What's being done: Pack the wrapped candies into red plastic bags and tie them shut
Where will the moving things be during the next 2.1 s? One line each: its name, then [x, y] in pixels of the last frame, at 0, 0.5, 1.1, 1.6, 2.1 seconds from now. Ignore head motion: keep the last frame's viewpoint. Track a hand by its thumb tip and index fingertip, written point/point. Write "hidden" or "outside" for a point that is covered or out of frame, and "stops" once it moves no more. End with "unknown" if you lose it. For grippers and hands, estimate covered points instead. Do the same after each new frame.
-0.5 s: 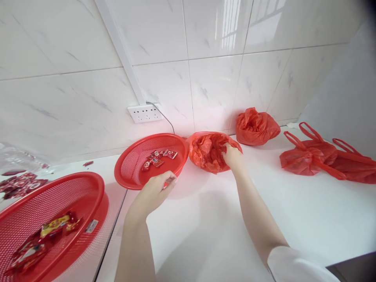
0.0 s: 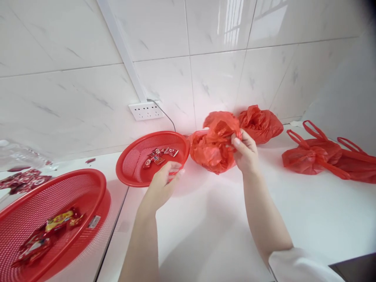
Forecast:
red plastic bag: [222, 127] [189, 181] [182, 185] [189, 189] [184, 187]
left hand: [184, 172]/[183, 168] [191, 178]/[188, 175] [182, 170]/[181, 172] [185, 172]/[182, 175] [173, 165]/[174, 171]
right hand: [231, 140]/[234, 144] [212, 148]/[216, 158] [373, 151]/[337, 192] unknown

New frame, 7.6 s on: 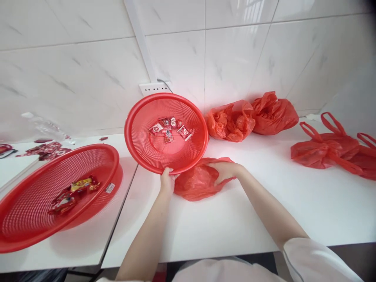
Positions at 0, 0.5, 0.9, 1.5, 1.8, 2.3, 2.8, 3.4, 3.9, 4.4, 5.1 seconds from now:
red plastic colander basket: [166, 134] [176, 130] [172, 132] [176, 131] [179, 131] [178, 131] [185, 131] [178, 129] [184, 129] [174, 128] [180, 128]
bunch of red wrapped candies: [171, 128] [186, 156] [187, 156] [191, 154] [190, 154] [188, 157] [190, 162] [193, 158] [193, 161] [193, 157] [199, 167]
left hand: [172, 169]/[172, 167] [178, 172]/[179, 164] [174, 170]/[178, 165] [175, 171]/[178, 166] [177, 172]/[180, 167] [177, 172]/[180, 168] [179, 172]/[182, 166] [176, 171]/[178, 167] stops
right hand: [215, 185]/[202, 168] [188, 179]/[182, 161] [193, 164]/[188, 163] [198, 149]/[200, 146] [200, 152]/[202, 140] [203, 161]/[198, 160] [196, 181]/[188, 169] [200, 162]/[197, 159] [198, 172]/[192, 163] [200, 159]/[194, 156] [200, 162]/[193, 162]

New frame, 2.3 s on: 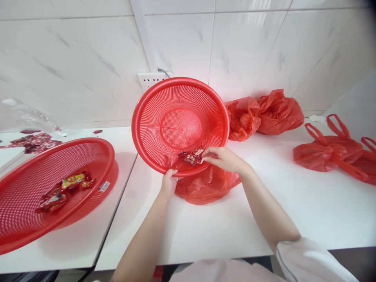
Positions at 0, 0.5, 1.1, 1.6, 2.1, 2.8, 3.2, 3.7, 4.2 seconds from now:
bunch of red wrapped candies: [193, 157] [194, 162] [198, 158] [197, 160] [197, 156] [201, 166] [205, 184] stops
right hand: [206, 160]/[201, 159] [197, 181]/[190, 168] [203, 161]/[200, 158] [200, 171]/[194, 162] [203, 158]/[197, 155] [202, 161]/[196, 161] [202, 156]/[198, 154] [201, 163]/[197, 162] [201, 172]/[198, 170]

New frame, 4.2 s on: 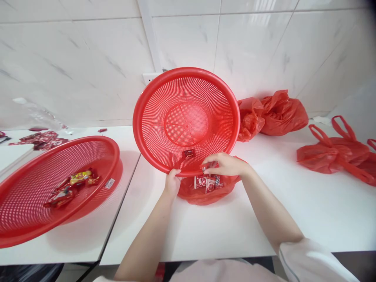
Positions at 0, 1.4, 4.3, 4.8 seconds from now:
red plastic colander basket: [186, 122] [173, 120] [46, 200] [46, 200]
red plastic colander basket with sticker: [59, 189] [59, 189] hidden [164, 132]
right hand: [205, 171]/[201, 169] [221, 159]/[207, 151] [111, 218]/[115, 178] [218, 168]/[218, 151]

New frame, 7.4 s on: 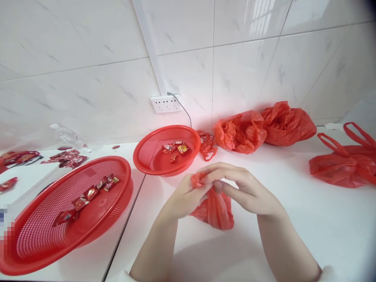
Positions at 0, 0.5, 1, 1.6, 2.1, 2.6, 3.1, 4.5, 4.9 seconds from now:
red plastic bag: [214, 206] [205, 197] [202, 188] [212, 199] [206, 205] [215, 202] [208, 200] [281, 178] [324, 175]
left hand: [216, 180]/[217, 193] [200, 160]/[211, 157] [201, 165]/[206, 176] [205, 180]/[215, 188] [204, 178]/[214, 190] [203, 175]/[212, 188] [186, 167]/[192, 188] [197, 177]/[196, 179] [197, 179]/[197, 181]
right hand: [218, 186]/[203, 186] [227, 158]/[226, 156] [216, 189]/[215, 190] [213, 169]/[203, 157] [213, 178]/[209, 173] [216, 173]/[214, 165] [234, 156]/[232, 154] [299, 169]/[286, 164] [228, 162]/[224, 159]

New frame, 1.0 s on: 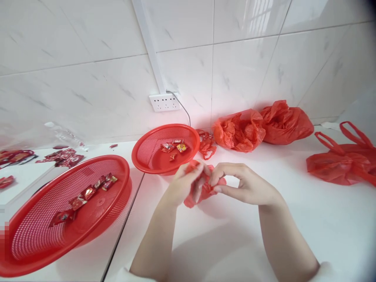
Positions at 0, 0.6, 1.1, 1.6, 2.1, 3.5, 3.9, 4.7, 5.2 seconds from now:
red plastic bag: [203, 186] [213, 196] [207, 203] [216, 199] [209, 197] [280, 176] [322, 173] stops
red plastic bag: [206, 145] [206, 145] [206, 145] [206, 145] [206, 145] [206, 145] [206, 145] [205, 158] [199, 181]
left hand: [201, 163]/[205, 175] [206, 178]/[215, 186] [205, 176]/[214, 188] [203, 173]/[212, 186] [186, 165]/[192, 186] [197, 175]/[196, 178] [196, 178]/[196, 180] [198, 175]/[198, 171] [204, 176]/[202, 159]
right hand: [216, 187]/[215, 188] [214, 168]/[202, 155] [213, 177]/[209, 171] [216, 171]/[214, 164] [234, 155]/[231, 152] [297, 167]/[285, 162] [227, 160]/[224, 158] [209, 169]/[204, 167] [207, 170]/[201, 172]

